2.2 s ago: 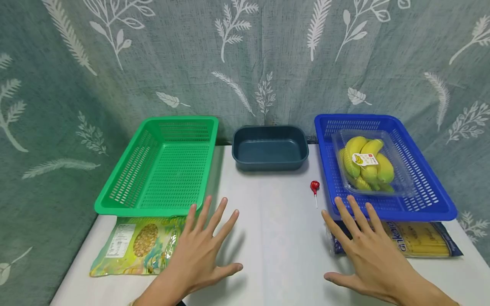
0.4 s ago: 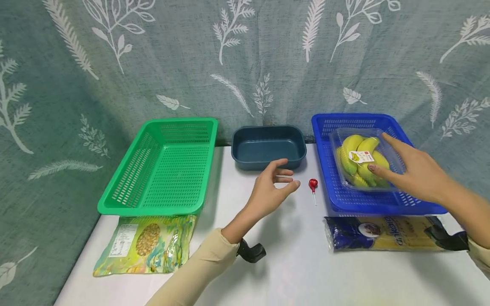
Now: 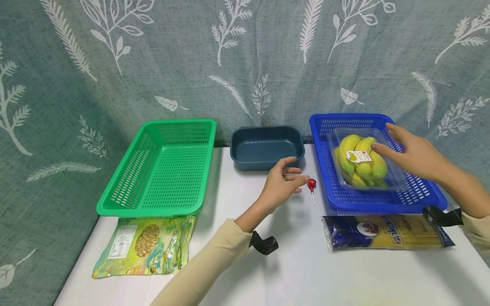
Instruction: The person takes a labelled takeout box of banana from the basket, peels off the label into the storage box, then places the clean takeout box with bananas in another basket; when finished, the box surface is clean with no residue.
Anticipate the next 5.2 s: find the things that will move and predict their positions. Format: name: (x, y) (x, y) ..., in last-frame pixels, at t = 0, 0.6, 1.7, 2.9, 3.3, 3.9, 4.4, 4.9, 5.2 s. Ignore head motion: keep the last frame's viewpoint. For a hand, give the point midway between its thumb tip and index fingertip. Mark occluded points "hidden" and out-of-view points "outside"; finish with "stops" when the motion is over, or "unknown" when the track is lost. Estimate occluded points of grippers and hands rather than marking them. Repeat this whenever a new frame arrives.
clear plastic box of bananas: (364, 160) (364, 160) (364, 160) (365, 155) (371, 145) (369, 134) (354, 128) (339, 124) (329, 122)
white banana label sticker: (359, 156) (359, 156) (358, 156) (354, 151) (359, 142) (355, 130) (341, 123) (325, 119) (315, 117)
left hand: (296, 166) (309, 164) (318, 167) (318, 167) (318, 167) (313, 161) (309, 154) (302, 144) (290, 141)
right hand: (372, 134) (375, 124) (367, 137) (383, 134) (387, 127) (395, 110) (383, 103) (369, 107) (363, 110)

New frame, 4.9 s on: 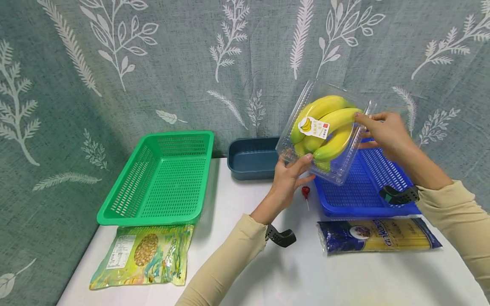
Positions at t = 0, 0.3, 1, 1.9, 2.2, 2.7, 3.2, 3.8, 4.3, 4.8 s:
clear plastic box of bananas: (326, 132) (317, 130) (304, 143) (285, 160) (275, 170) (270, 187) (264, 201) (259, 209) stops
white banana label sticker: (314, 128) (305, 126) (287, 133) (273, 143) (264, 153) (258, 171) (255, 186) (250, 195) stops
left hand: (294, 152) (283, 149) (261, 150) (235, 155) (229, 165) (226, 182) (226, 195) (223, 202) stops
right hand: (353, 117) (347, 119) (344, 120) (313, 148) (305, 159) (297, 163) (290, 179) (285, 187) (276, 178) (246, 180)

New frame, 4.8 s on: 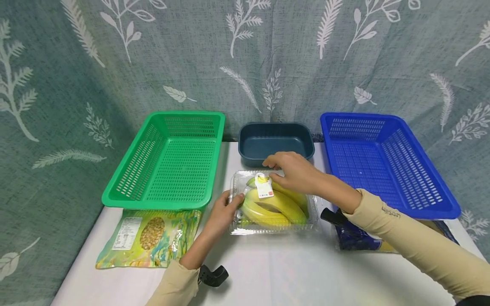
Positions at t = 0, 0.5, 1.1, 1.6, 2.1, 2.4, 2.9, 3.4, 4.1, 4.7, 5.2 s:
white banana label sticker: (264, 186) (264, 186) (263, 187) (264, 187) (264, 187) (264, 188) (266, 180) (274, 172) (286, 155) (288, 148) (286, 148)
right hand: (261, 171) (251, 176) (249, 178) (253, 178) (256, 175) (258, 175) (262, 172) (271, 167) (283, 151) (284, 142) (279, 143)

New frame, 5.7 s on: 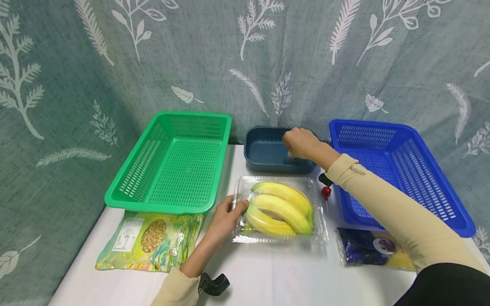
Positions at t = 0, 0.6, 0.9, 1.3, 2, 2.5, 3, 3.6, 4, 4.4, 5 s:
right hand: (284, 150) (280, 147) (280, 145) (281, 143) (283, 142) (284, 145) (291, 149) (300, 157) (303, 171) (304, 183) (307, 196)

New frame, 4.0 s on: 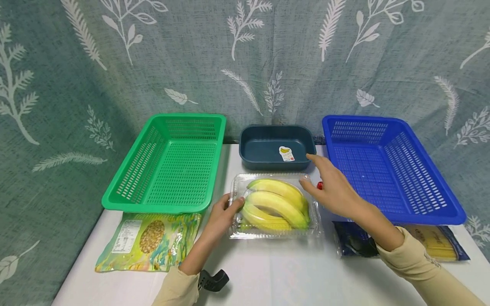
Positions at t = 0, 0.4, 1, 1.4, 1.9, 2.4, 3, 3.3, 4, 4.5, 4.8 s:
clear plastic box of bananas: (275, 206) (275, 206) (275, 206) (275, 206) (274, 206) (276, 211) (274, 216) (267, 208) (240, 187) (214, 164) (200, 155)
left hand: (235, 196) (235, 196) (235, 196) (236, 196) (236, 197) (236, 200) (224, 202) (217, 205) (190, 205) (173, 188) (162, 181)
right hand: (296, 167) (297, 179) (301, 192) (300, 195) (300, 199) (303, 205) (306, 208) (303, 193) (271, 158) (242, 129) (230, 118)

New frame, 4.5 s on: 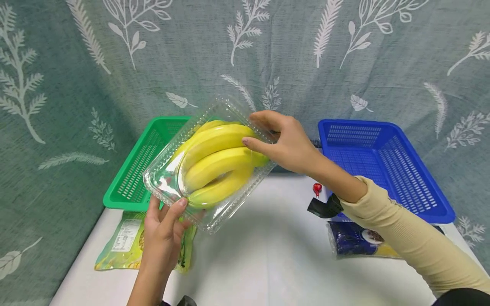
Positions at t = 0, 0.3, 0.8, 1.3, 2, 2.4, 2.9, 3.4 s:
clear plastic box of bananas: (213, 163) (199, 154) (180, 145) (170, 144) (169, 145) (169, 146) (171, 151) (172, 159)
left hand: (173, 186) (163, 180) (150, 174) (144, 171) (144, 163) (145, 162) (144, 163) (146, 167)
right hand: (240, 130) (228, 120) (214, 109) (201, 107) (196, 113) (194, 115) (194, 122) (194, 128)

